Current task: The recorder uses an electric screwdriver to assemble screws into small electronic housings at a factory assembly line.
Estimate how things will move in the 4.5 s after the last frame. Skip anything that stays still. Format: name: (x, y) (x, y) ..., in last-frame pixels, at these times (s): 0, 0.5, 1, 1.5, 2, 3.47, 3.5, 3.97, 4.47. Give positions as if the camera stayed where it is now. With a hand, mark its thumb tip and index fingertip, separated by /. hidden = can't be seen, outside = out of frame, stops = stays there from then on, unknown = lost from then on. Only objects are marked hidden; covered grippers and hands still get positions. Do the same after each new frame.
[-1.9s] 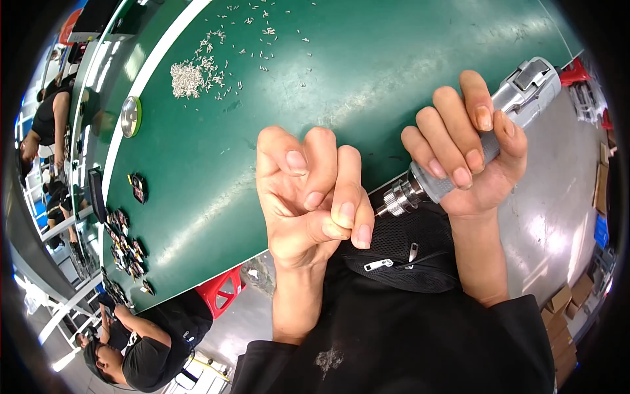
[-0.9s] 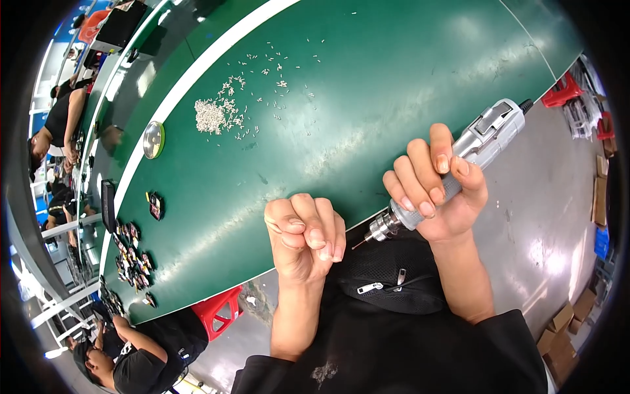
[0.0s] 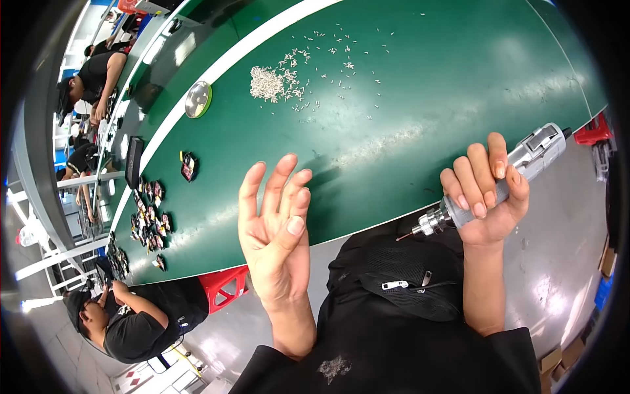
left hand: (301, 223)/(259, 162) (338, 249)/(279, 166) (351, 264)/(290, 216) (364, 279)/(285, 225) (361, 283)/(272, 218) (361, 295)/(274, 217) (363, 295)/(277, 216) (311, 255)/(314, 250) (278, 236)/(280, 229)

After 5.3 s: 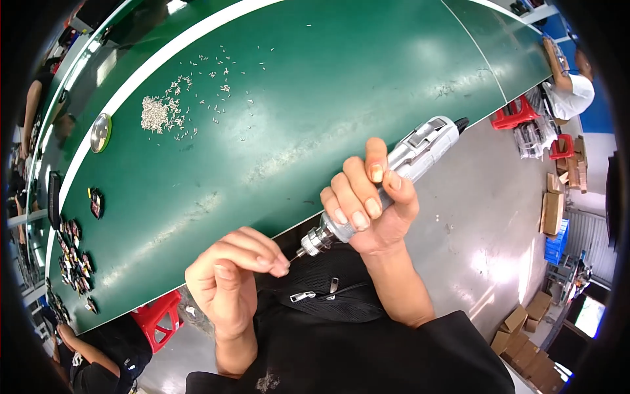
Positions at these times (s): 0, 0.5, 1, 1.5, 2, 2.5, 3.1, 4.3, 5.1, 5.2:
silver electric screwdriver: (382, 187) (395, 222) (389, 227) (405, 242) (419, 242) (435, 245) (445, 257) (436, 268) (441, 283) (440, 283)
left hand: (224, 267)/(263, 263) (354, 284)/(350, 197) (325, 257)/(350, 207) (349, 290)/(368, 216) (373, 308)/(379, 210) (380, 315)/(361, 201) (383, 327)/(381, 213) (372, 287)/(371, 235) (363, 291)/(371, 234) (363, 287)/(371, 232)
right hand: (397, 173)/(384, 180) (399, 225)/(389, 225) (386, 237)/(376, 233) (410, 254)/(394, 250) (420, 272)/(405, 267) (433, 286)/(418, 290) (434, 302)/(432, 305) (434, 318)/(410, 309) (416, 337)/(398, 316) (416, 338)/(397, 316)

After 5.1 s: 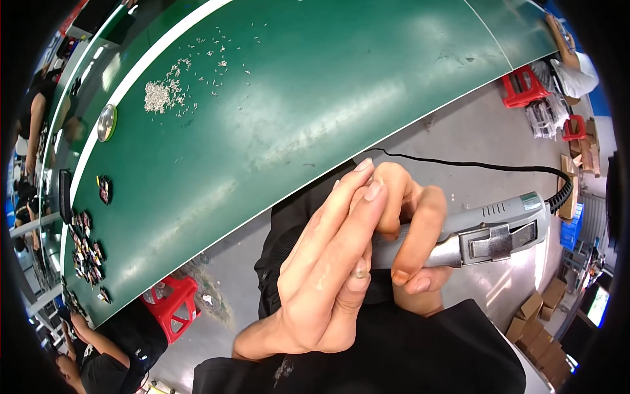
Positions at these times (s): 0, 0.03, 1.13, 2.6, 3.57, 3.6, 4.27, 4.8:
silver electric screwdriver: (448, 241) (447, 242) (420, 203) (415, 196) (444, 231) (443, 232) (434, 238) (439, 261)
left hand: (359, 250)/(365, 187) (360, 247)/(365, 186) (267, 228)/(275, 194) (255, 256)/(259, 253) (360, 283)/(354, 194) (361, 281)/(359, 197) (356, 278)/(357, 184) (358, 287)/(368, 201)
right hand: (422, 306)/(401, 281) (422, 307)/(401, 281) (430, 223)/(417, 219) (428, 203)/(415, 206) (424, 264)/(409, 255) (423, 267)/(407, 257) (415, 280)/(396, 261) (398, 303)/(401, 282)

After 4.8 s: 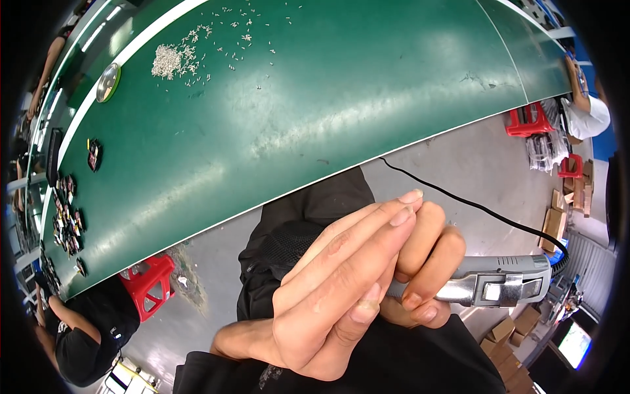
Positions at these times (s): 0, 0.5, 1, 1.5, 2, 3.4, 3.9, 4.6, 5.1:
silver electric screwdriver: (458, 281) (457, 285) (428, 217) (419, 219) (443, 234) (447, 287) (453, 286) (443, 196) (379, 115)
left hand: (382, 303)/(401, 211) (379, 280)/(391, 222) (304, 257)/(302, 245) (330, 237)/(312, 222) unknown
right hand: (412, 320)/(416, 299) (405, 329)/(410, 311) (428, 231)/(403, 224) (417, 229)/(388, 187) (393, 257)/(410, 226) (374, 286)/(406, 272) (386, 293)/(407, 276) (437, 187)/(444, 173) (379, 90)/(383, 78)

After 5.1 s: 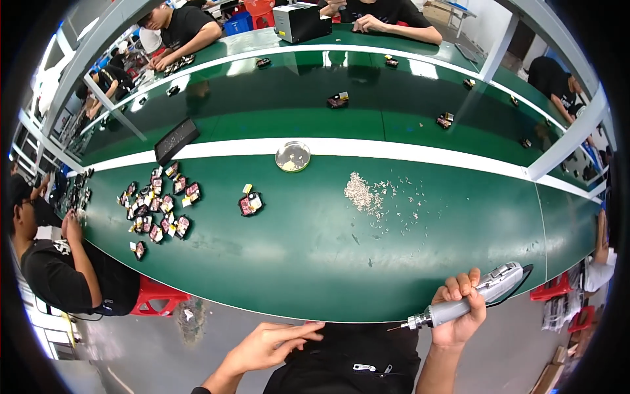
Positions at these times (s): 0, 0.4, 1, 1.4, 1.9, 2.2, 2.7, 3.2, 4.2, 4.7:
silver electric screwdriver: (468, 300) (446, 288) (454, 279) (455, 289) (468, 298) (456, 312) (459, 312) (464, 298) (462, 286) (462, 286)
black housing with pink board and yellow tag: (250, 204) (250, 204) (250, 204) (250, 204) (250, 204) (250, 204) (250, 204) (250, 204) (248, 202) (208, 189)
tiny silver screw: hidden hidden hidden hidden hidden (379, 330) (389, 323) hidden hidden hidden
left hand: (315, 341)/(307, 344) (303, 312)/(283, 313) (339, 210)/(343, 202) (340, 215)/(342, 212) (369, 314)/(369, 318) (372, 326)/(378, 330) (382, 324)/(379, 325) (382, 304)/(387, 278) (253, 228)/(251, 201) (264, 119)/(253, 106)
right hand: (473, 291)/(475, 284) (458, 278)/(451, 271) (448, 285)/(447, 278) (448, 292)/(446, 285) (499, 282)/(498, 277) (494, 294)/(493, 289) (494, 300)/(490, 296) (488, 282)/(483, 281) (476, 269)/(473, 272) (473, 274)/(469, 276)

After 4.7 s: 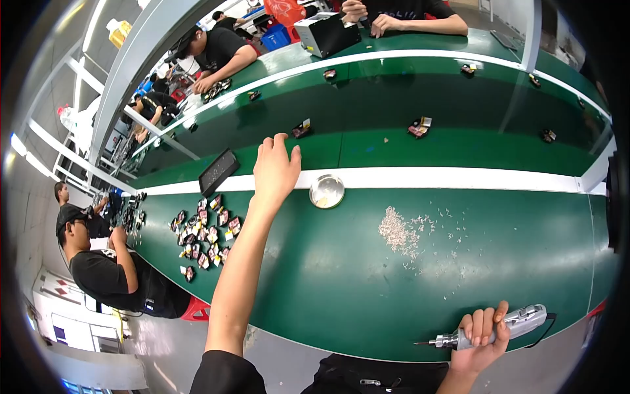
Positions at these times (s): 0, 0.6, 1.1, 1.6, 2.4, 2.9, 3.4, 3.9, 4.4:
silver electric screwdriver: (489, 331) (490, 331) (467, 349) (432, 366) (452, 377) (453, 343) (449, 338) (440, 341) (473, 364)
black housing with pink board and yellow tag: (302, 128) (296, 157) (330, 225) (374, 316) (395, 344) (397, 344) (397, 344) (397, 345) (384, 346)
left hand: (293, 151)/(280, 138) (297, 164)/(292, 145) (365, 337)/(376, 313) (362, 330)/(370, 314) (378, 353)/(389, 337) (377, 354)/(389, 338) (381, 352)/(389, 338) (376, 357)/(387, 341) (359, 349)/(376, 334)
right hand: (503, 319)/(499, 319) (505, 320)/(502, 316) (485, 336)/(483, 335) (434, 363)/(432, 361) (447, 379)/(437, 376) (478, 337)/(462, 339) (472, 331)/(459, 335) (427, 343)/(430, 342) (431, 382)/(440, 371)

